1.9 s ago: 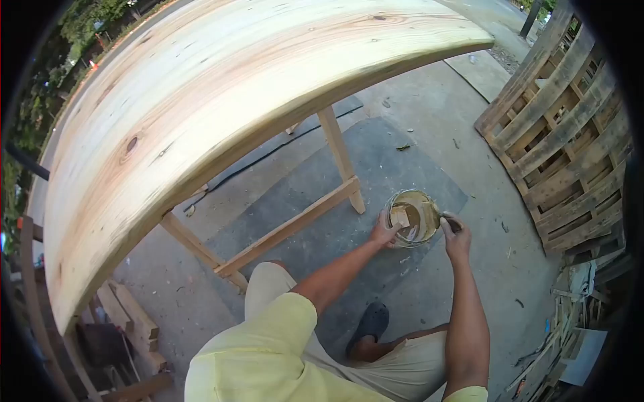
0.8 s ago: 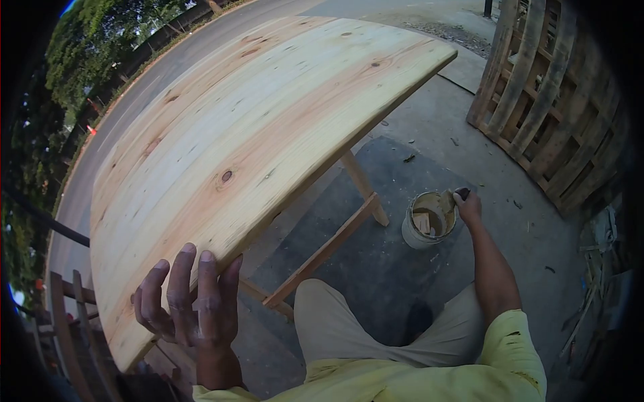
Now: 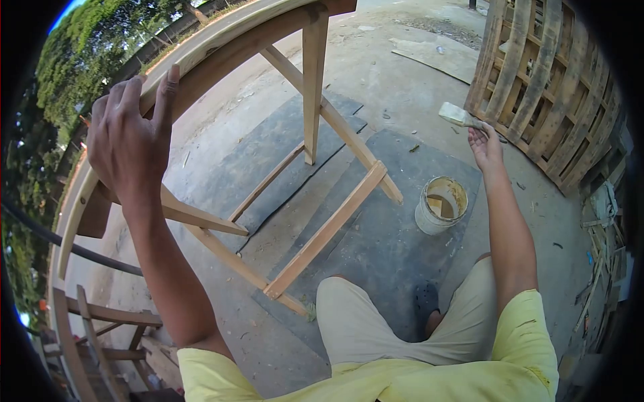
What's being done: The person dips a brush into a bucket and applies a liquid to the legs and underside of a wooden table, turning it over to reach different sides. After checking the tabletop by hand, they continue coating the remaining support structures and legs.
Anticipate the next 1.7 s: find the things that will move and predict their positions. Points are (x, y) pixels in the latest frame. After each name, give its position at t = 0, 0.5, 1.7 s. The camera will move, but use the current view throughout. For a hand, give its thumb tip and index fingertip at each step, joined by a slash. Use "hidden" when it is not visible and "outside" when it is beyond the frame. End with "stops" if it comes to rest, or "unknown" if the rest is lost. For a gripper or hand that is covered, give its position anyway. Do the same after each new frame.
wooden folding table: (236, 126) (227, 138) (247, 168)
paint brush: (469, 121) (385, 98) (379, 136)
left hand: (176, 74)/(138, 80) (139, 64)/(116, 67) (119, 85)/(102, 95)
right hand: (483, 124)/(478, 123) (400, 99)/(398, 96) (385, 131)/(384, 129)

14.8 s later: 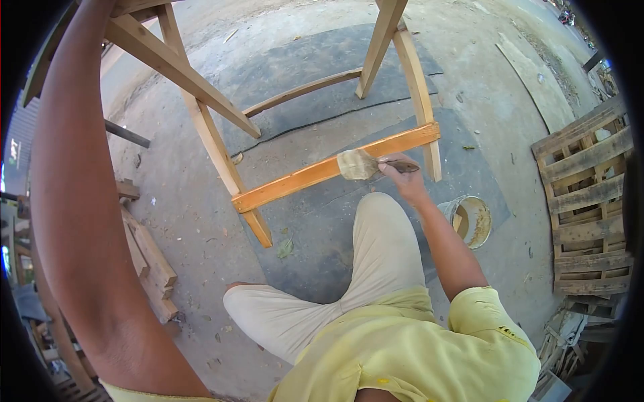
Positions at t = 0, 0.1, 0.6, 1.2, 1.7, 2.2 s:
wooden folding table: hidden (286, 80) (293, 75) (281, 77) (290, 73) (315, 60)
paint brush: hidden (427, 149) (449, 168) (459, 194) (439, 194) (482, 218)

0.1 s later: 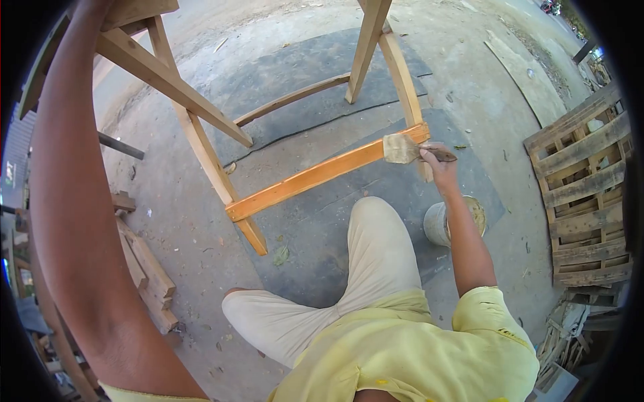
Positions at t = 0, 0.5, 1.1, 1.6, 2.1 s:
wooden folding table: (272, 90) (278, 85) (266, 88) (276, 83) (300, 69)
paint brush: (417, 151) (440, 169) (452, 193) (431, 194) (476, 216)
right hand: (422, 152)/(422, 147) (445, 172)/(449, 169) (449, 194)/(452, 188) (430, 213)/(426, 205) (475, 216)/(477, 215)

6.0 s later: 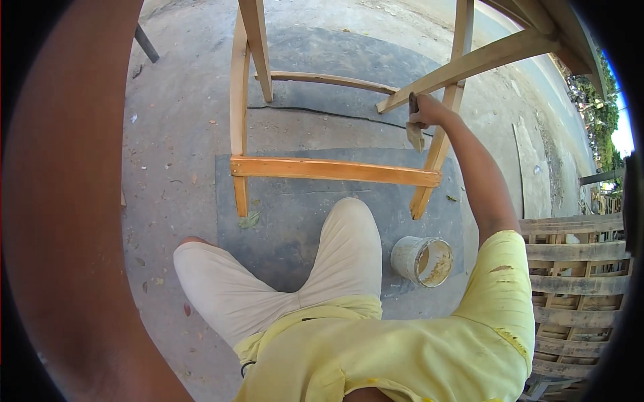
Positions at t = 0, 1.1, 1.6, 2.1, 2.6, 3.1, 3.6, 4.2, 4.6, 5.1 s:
wooden folding table: hidden hidden hidden (386, 27) (414, 32) (413, 29) (415, 32) (413, 37) (414, 21) (409, 8)
paint brush: hidden hidden hidden (445, 97) (430, 140) (494, 115) (475, 137) (473, 139) (483, 120) (507, 42)

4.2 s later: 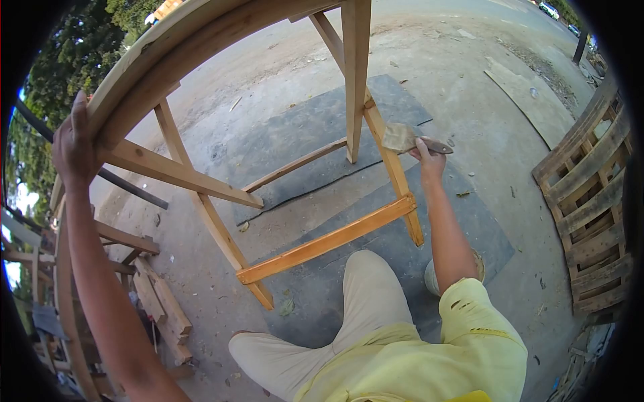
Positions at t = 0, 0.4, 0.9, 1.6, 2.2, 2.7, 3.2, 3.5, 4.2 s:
wooden folding table: (267, 131) (268, 108) (258, 100) (258, 107) (264, 102) (265, 106) (265, 106) (264, 104) (260, 106)
paint brush: (415, 143) (412, 117) (370, 26) (354, 52) (322, 26) (307, 16) (325, 30) (320, 20) (375, 80)
left hand: (81, 106)/(82, 97) (89, 121)/(83, 91) (88, 108)/(76, 90) (86, 68)/(85, 74) (81, 89)/(85, 65) (65, 91)/(67, 76) (68, 89)/(68, 75) (66, 94)/(68, 77) (94, 55)/(101, 75)
right hand: (418, 140)/(419, 138) (415, 110)/(414, 109) (357, 29)/(356, 28) (358, 56)/(352, 51) (334, 36)/(329, 29) (308, 21)/(304, 10) (341, 32)/(340, 28) (326, 31)/(323, 23) (383, 86)/(372, 79)

